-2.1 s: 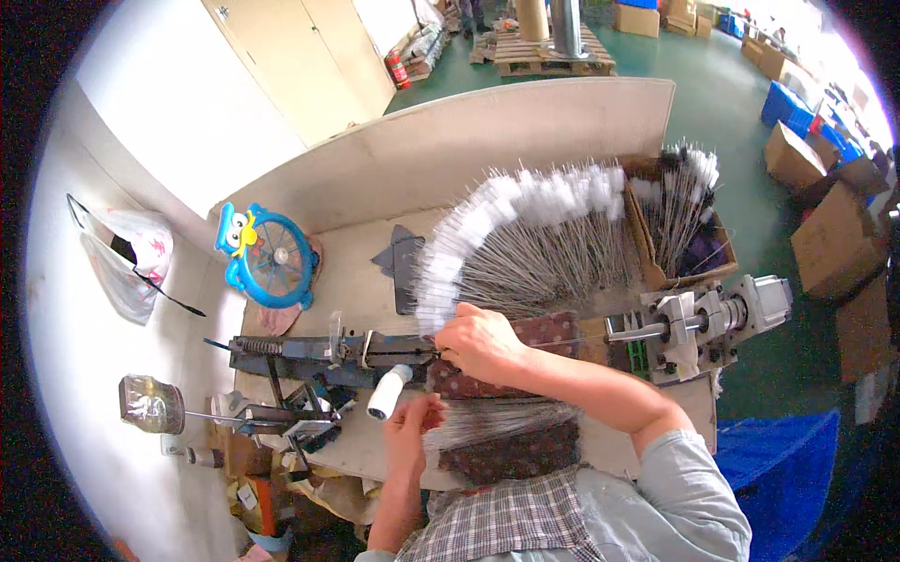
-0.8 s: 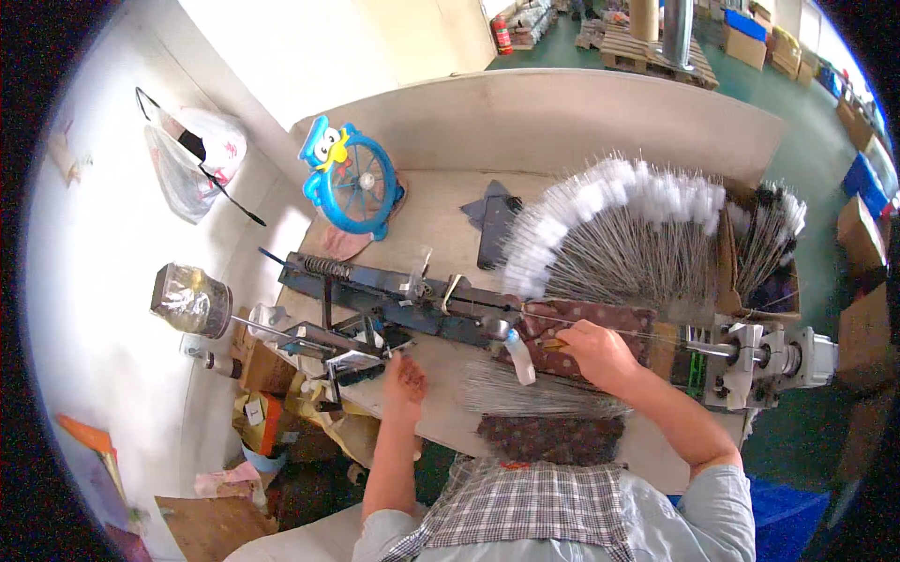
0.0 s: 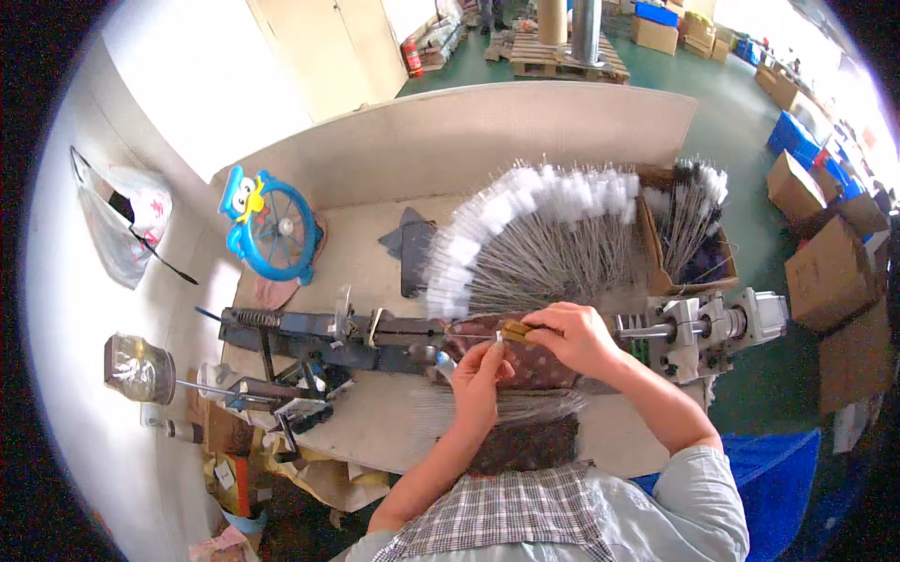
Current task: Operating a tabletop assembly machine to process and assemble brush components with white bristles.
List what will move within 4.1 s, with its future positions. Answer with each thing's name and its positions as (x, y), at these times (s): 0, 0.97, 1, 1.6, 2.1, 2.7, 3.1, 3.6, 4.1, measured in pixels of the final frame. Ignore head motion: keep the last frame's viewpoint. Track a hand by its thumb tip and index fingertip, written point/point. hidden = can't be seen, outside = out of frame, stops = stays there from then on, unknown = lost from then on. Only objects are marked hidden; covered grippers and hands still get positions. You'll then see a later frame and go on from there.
small brass bristle holder: (516, 333) (488, 335) (488, 334) (484, 340) (478, 337) hidden hidden hidden hidden
tuft of white bristles: (499, 337) (466, 338) (465, 337) (467, 335) (464, 339) (462, 335) (457, 339) (463, 336) (465, 335)
left hand: (495, 349)/(504, 349) (467, 343)/(480, 350) (467, 343)/(481, 352) (456, 341)/(467, 339) (466, 346)/(465, 338) (436, 345)/(462, 335) (443, 343)/(461, 335) (465, 341)/(470, 339) (470, 342)/(471, 336)
right hand: (534, 338)/(530, 322) (488, 334)/(488, 325) (488, 335)/(488, 326) (480, 347)/(478, 324) (481, 353)/(472, 336) (471, 349)/(470, 323) (476, 347)/(470, 333) (488, 348)/(478, 332) (491, 348)/(488, 332)

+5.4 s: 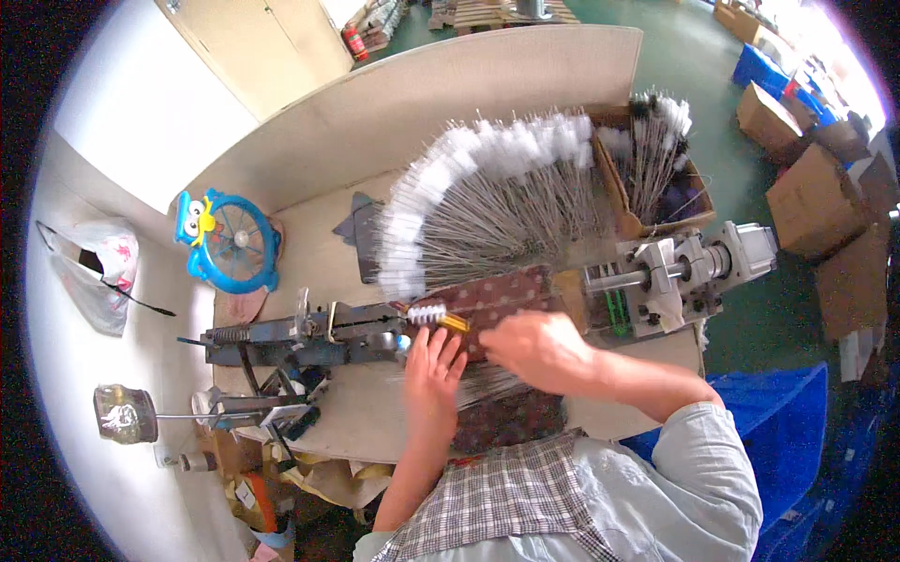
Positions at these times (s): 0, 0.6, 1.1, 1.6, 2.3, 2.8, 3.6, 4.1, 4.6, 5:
white lever handle: (404, 344) (404, 344) (404, 344) (443, 357) (347, 366) (350, 366) (414, 353) stops
small brass bristle holder: (453, 322) (453, 322) (453, 322) (453, 322) (453, 322) (452, 323) (451, 324) (460, 341) (474, 353) (487, 310)
wire brush stem: hidden hidden hidden (479, 297) (486, 296) (512, 301) (449, 311) stops
tuft of white bristles: hidden hidden hidden hidden hidden hidden hidden (325, 389) (330, 392) (470, 314)
black cutter crank handle: (285, 465) (267, 453) (280, 464) stops
left hand: (414, 349)/(428, 330) (263, 451)/(276, 446) (374, 399)/(381, 392) (445, 330)/(459, 336) (348, 363)/(369, 368) (346, 363)/(369, 371) (452, 351)/(447, 354) (325, 395)/(337, 398) (328, 397)/(333, 397) (469, 324)/(479, 323)
right hand: (501, 357)/(501, 349) (543, 362)/(552, 355) (576, 366)/(569, 354) (547, 308)/(548, 298) (577, 299)/(573, 287) (417, 323)/(423, 316) (468, 357)/(449, 346) (469, 347)/(464, 339) (488, 349)/(473, 340) (505, 312)/(500, 297)

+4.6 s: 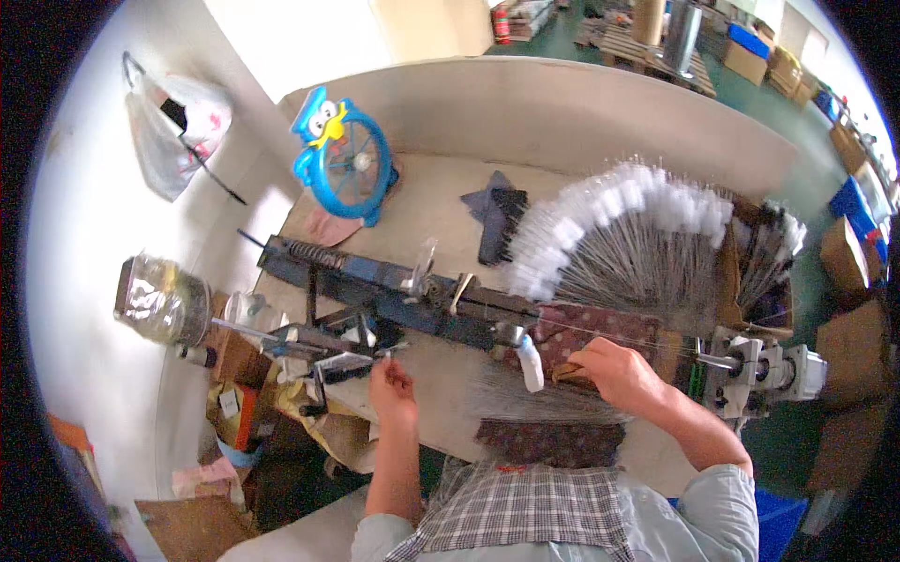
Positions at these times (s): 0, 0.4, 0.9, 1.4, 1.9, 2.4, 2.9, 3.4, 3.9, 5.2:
small brass bristle holder: (567, 372) (599, 338) (564, 315) (556, 330) (551, 329) (546, 328) hidden hidden hidden (555, 337)
tuft of white bristles: (388, 355) (591, 336) (558, 325) (550, 327) (557, 324) (553, 324) (555, 326) (559, 327) (560, 325) (577, 328)
left hand: (384, 360)/(389, 362) (578, 344)/(584, 347) (543, 333)/(549, 337) (534, 323)/(560, 333) (536, 333)/(549, 332) (541, 330)/(543, 329) (541, 334)/(547, 331) (549, 334)/(548, 330) (552, 332)/(551, 322) (326, 393)/(335, 391)
right hand: (585, 374)/(575, 361) (622, 347)/(621, 331) (591, 324)/(593, 310) (564, 326)/(565, 321) (562, 343)/(562, 324) (565, 345)/(563, 325) (562, 344)/(558, 319) (573, 345)/(575, 323) (576, 343)/(575, 325) (592, 417)/(586, 412)

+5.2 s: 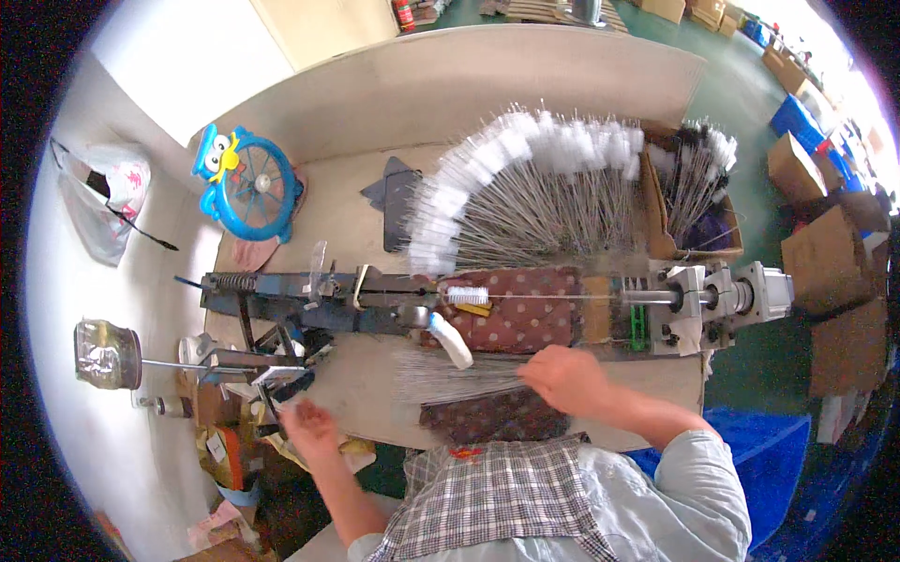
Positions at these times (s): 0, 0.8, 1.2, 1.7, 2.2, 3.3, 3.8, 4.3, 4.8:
white lever handle: (450, 340) (450, 340) (385, 336) (367, 330) (367, 330) (454, 337) (445, 335) stops
wire brush stem: (527, 296) (527, 296) (527, 296) (589, 300) (534, 265) hidden hidden hidden hidden
wire brush stem: hidden hidden hidden (611, 218) (593, 291) hidden (515, 295) stops
left hand: (286, 406)/(294, 403) (415, 351)/(421, 339) (361, 320)/(395, 329) (573, 337)/(575, 327) (540, 282)/(542, 263) (454, 325)/(457, 333) (433, 342)/(418, 331) (289, 420)/(267, 420) (320, 368)/(338, 364)
right hand: (535, 381)/(528, 377) (563, 364)/(563, 359) (576, 374)/(566, 357) (669, 278)/(660, 260) (606, 295)/(603, 291) (479, 305)/(472, 297) outside outside (279, 543)/outside

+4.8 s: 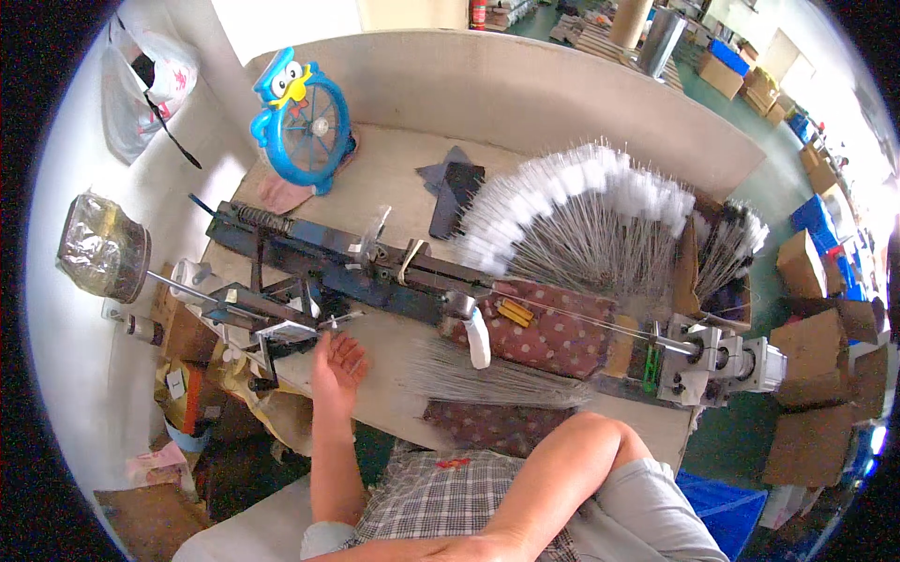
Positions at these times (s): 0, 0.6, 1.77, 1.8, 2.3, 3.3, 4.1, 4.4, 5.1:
small brass bristle holder: (515, 312) (515, 312) (587, 319) (587, 322) (517, 293) hidden (525, 307) hidden hidden
tuft of white bristles: (335, 322) (344, 317) (582, 310) (585, 307) (544, 292) (540, 289) (538, 298) stops
left hand: (322, 336)/(340, 336) (328, 326)/(334, 329) (547, 318)/(552, 321) (549, 317)/(553, 321) (501, 303)/(511, 313) (496, 308)/(499, 309) stops
right hand: outside (463, 414)/(455, 404) (594, 330)/(588, 315) (594, 333)/(587, 318) (521, 294)/(523, 281) (522, 315)/(519, 291) (534, 321)/(538, 297) (530, 321)/(532, 298) (528, 318)/(528, 301)

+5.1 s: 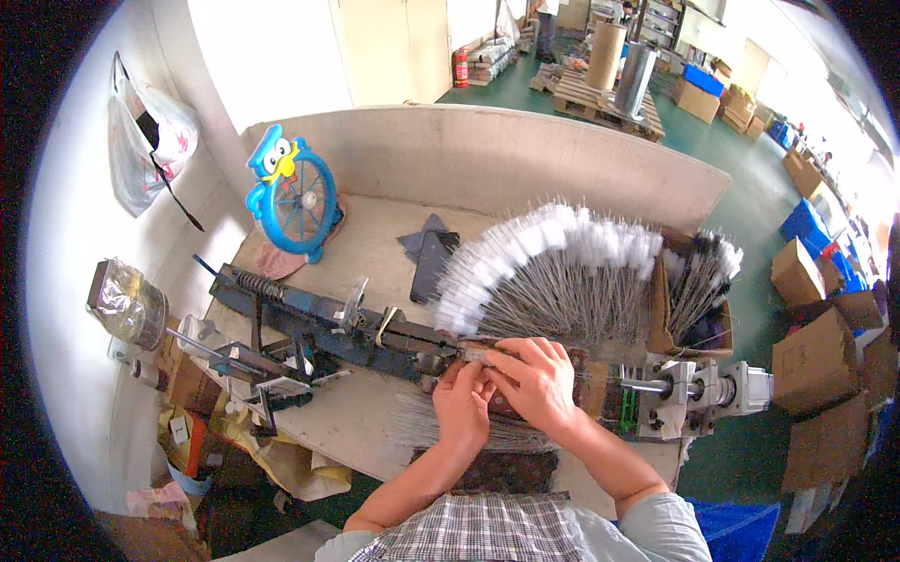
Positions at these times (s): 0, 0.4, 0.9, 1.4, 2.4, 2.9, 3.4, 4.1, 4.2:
white lever handle: (451, 393) (451, 393) (451, 393) (451, 393) (480, 402) (402, 373) stops
wire brush stem: (553, 368) (553, 368) (553, 368) (553, 368) (553, 368) (553, 368) (528, 353) hidden hidden
wire brush stem: hidden hidden hidden hidden hidden hidden (577, 305) (575, 376) (565, 374)
tuft of white bristles: (474, 355) (477, 351) (511, 355) (511, 355) (511, 355) (511, 355) (503, 348) hidden hidden
left hand: (474, 363)/(474, 363) (447, 358)/(470, 352) (437, 360)/(476, 356) (300, 408)/(313, 408) (486, 389)/(493, 398) (490, 457)/(506, 477) (584, 375)/(586, 363) (462, 411)/(460, 399) (433, 400)/(441, 400)
right hand: (495, 372)/(494, 356) (496, 371)/(499, 352) (525, 380)/(527, 369) (540, 435)/(541, 421) (566, 439)/(559, 429) (632, 410)/(624, 395) (633, 366)/(629, 352) (477, 367)/(482, 358) (462, 358)/(467, 355)

